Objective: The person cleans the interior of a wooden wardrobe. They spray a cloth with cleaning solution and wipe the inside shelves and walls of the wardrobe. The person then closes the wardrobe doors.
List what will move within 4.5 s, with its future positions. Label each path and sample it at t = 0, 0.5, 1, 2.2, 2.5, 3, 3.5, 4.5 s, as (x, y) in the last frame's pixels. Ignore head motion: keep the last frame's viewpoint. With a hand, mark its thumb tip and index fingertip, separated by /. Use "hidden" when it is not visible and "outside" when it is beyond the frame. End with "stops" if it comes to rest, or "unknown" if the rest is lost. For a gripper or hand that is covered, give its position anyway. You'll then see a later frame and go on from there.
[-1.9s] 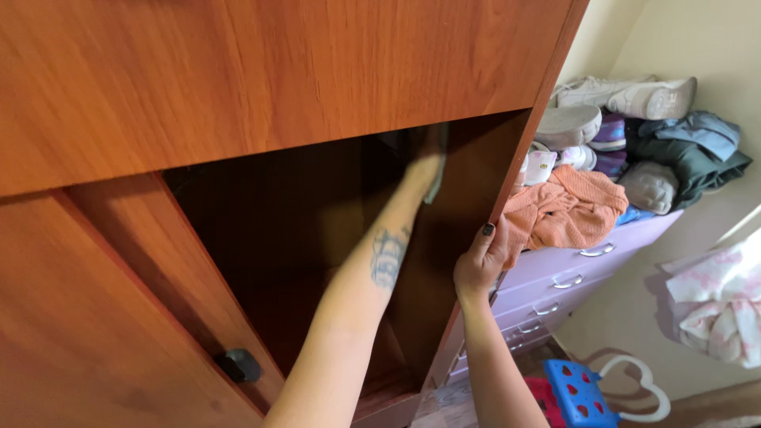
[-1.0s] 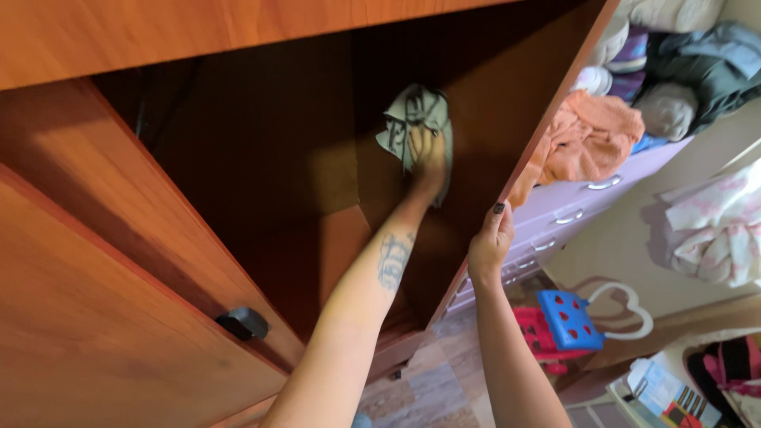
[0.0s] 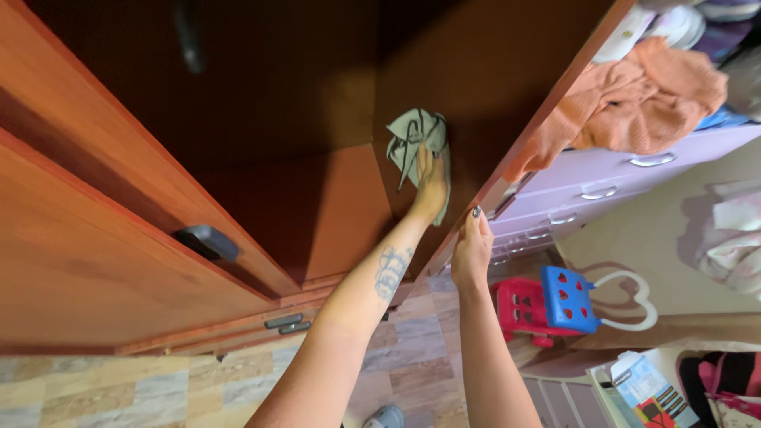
grey cleaning cloth: (419, 149) (403, 212) (422, 180) (406, 192) (406, 194) (420, 210) (422, 187) (426, 156)
left hand: (436, 168)/(439, 152) (417, 215)/(410, 210) (443, 201)/(435, 183) (422, 198)/(415, 182) (422, 200)/(416, 183) (404, 195)/(425, 194) (399, 207)/(394, 190) (390, 221)/(383, 201)
right hand: (477, 207)/(459, 206) (471, 221)/(456, 212) (471, 243)/(466, 235) (450, 248)/(456, 248) (454, 241)/(463, 240) (403, 241)/(399, 234) (411, 209)/(407, 188) (413, 176)/(411, 157)

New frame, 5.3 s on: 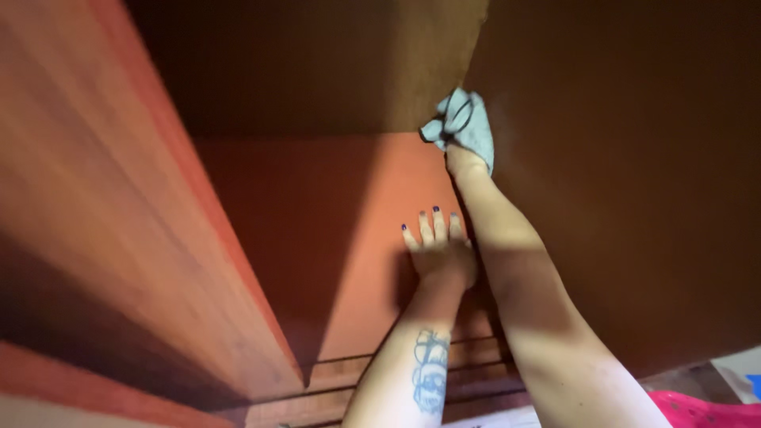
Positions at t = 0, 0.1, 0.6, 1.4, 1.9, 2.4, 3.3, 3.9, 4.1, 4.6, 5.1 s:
grey cleaning cloth: (464, 122) (459, 132) (474, 55) (509, 187) (709, 143) (586, 335) (517, 294) (506, 383) (541, 427) hidden hidden
left hand: (465, 243)/(451, 216) (466, 242)/(451, 216) (468, 236)/(450, 210) (471, 235)/(455, 209) (486, 243)/(467, 215) (490, 247)/(471, 218) (476, 240)/(455, 216) (445, 281)/(438, 273) (467, 302)/(473, 307) unknown
right hand: (456, 112)/(460, 94) (464, 115)/(469, 99) (465, 88)/(470, 65) (501, 229)/(501, 207) (649, 187)/(641, 170) (568, 357)/(566, 335) (504, 327)/(506, 300) (522, 360)/(501, 352) (647, 358)/(557, 342) unknown

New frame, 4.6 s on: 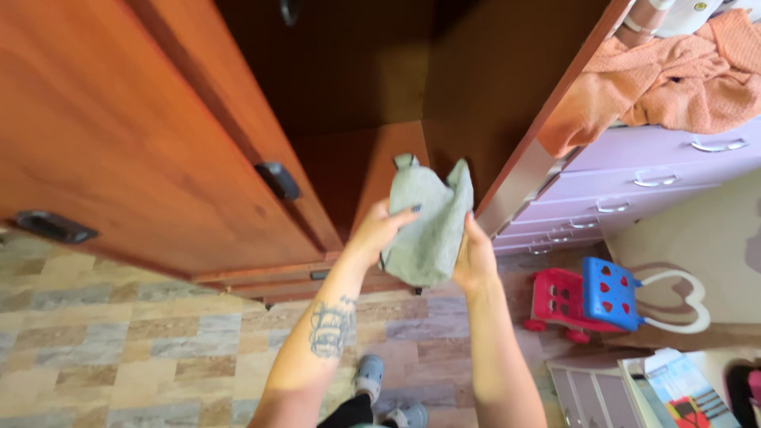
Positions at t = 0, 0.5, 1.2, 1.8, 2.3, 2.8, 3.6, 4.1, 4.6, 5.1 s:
grey cleaning cloth: (426, 221) (418, 198) (504, 27) outside outside outside outside (557, 126) (470, 238) (438, 266)
left hand: (415, 213)/(418, 203) (381, 170)/(386, 162) (315, 120)/(310, 95) outside outside outside outside (512, 203)/(512, 182) (444, 271)/(442, 263) (430, 295)/(426, 284)
right hand: (470, 212)/(441, 204) (472, 207)/(461, 188) (523, 44)/outside outside outside outside outside (570, 118)/(639, 97) (469, 233)/(494, 226) (439, 266)/(449, 259)

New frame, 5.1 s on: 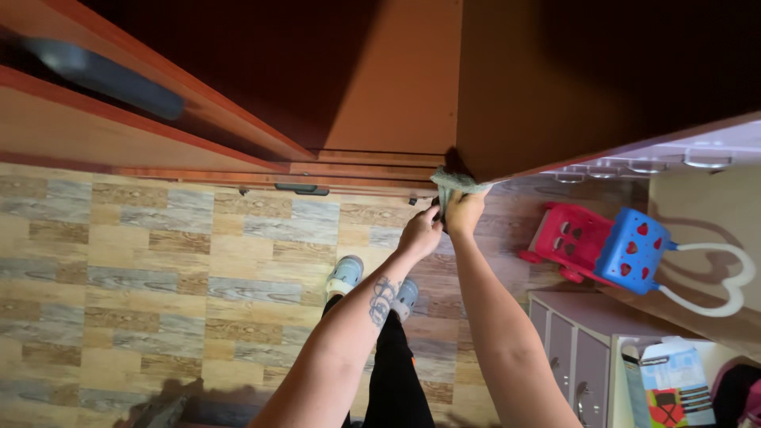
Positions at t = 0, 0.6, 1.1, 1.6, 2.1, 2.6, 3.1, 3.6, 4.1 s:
grey cleaning cloth: (457, 187) (442, 208) (387, 240) (380, 249) (417, 330) (481, 408) outside outside outside
left hand: (439, 223)/(437, 205) (425, 225)/(418, 215) (379, 243)/(380, 242) (343, 274)/(344, 260) (396, 355)/(409, 342) (486, 383)/(492, 371) outside outside outside
right hand: (459, 186)/(475, 178) (447, 213)/(450, 200) (395, 259)/(406, 229) (436, 255)/(427, 247) (426, 305)/(427, 299) (544, 377)/(533, 374) outside outside outside

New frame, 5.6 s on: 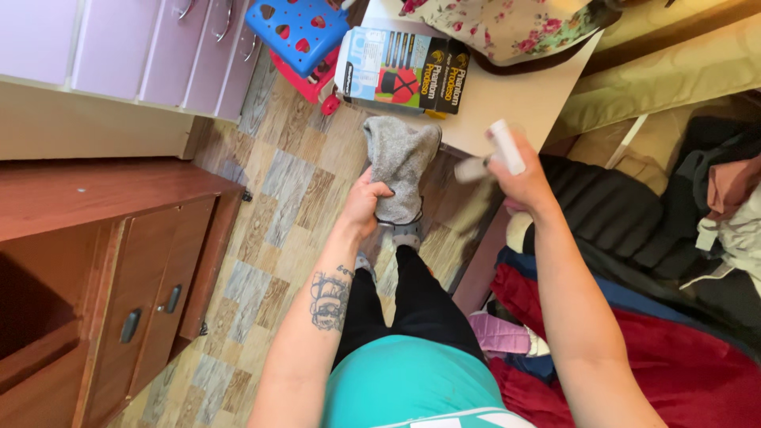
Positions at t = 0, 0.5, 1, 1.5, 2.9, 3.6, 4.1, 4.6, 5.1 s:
grey cleaning cloth: (400, 166) (406, 164) (386, 164) (297, 231) (139, 410) (135, 396) (110, 379) (73, 365) (74, 324)
spray bottle with white trigger: (493, 157) (507, 116) (509, 80) stops
left hand: (391, 192)/(398, 163) (398, 186)/(405, 156) (377, 189)/(379, 158) (290, 259)/(276, 235) (156, 393)/(145, 400) (141, 398)/(132, 407) (128, 399)/(101, 411) (125, 401)/(100, 412) (116, 369)/(94, 371)
right hand: (491, 164)/(491, 136) (501, 117)/(521, 93) (481, 153)/(481, 144) (328, 214)/(319, 204) (174, 356)/(183, 355) (152, 354)/(163, 363) (119, 359)/(122, 364) (91, 378)/(95, 372) (100, 323)/(100, 317)

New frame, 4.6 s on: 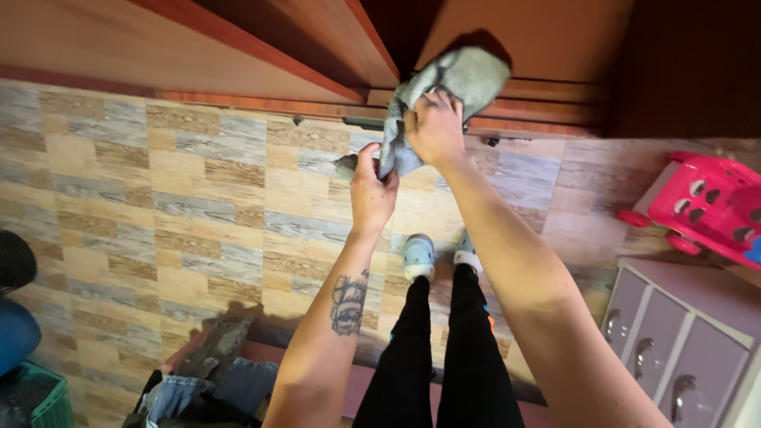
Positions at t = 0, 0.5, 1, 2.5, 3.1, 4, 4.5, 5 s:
grey cleaning cloth: (442, 95) (508, 92) (437, 80) (557, 166) (567, 133) (592, 150) (583, 131) (578, 153)
left hand: (392, 172)/(377, 145) (450, 165)/(446, 136) (420, 163)/(410, 135) (499, 180)/(510, 157) (519, 161)/(525, 148) (546, 174)/(559, 152) (538, 177)/(545, 156) (509, 178)/(516, 156)
right hand: (412, 113)/(417, 112) (483, 107)/(488, 103) (416, 99)/(417, 92) (585, 178)/(576, 176) (558, 140)/(559, 138) (566, 140)/(569, 132) (569, 120)/(570, 118) (565, 129)/(570, 128)

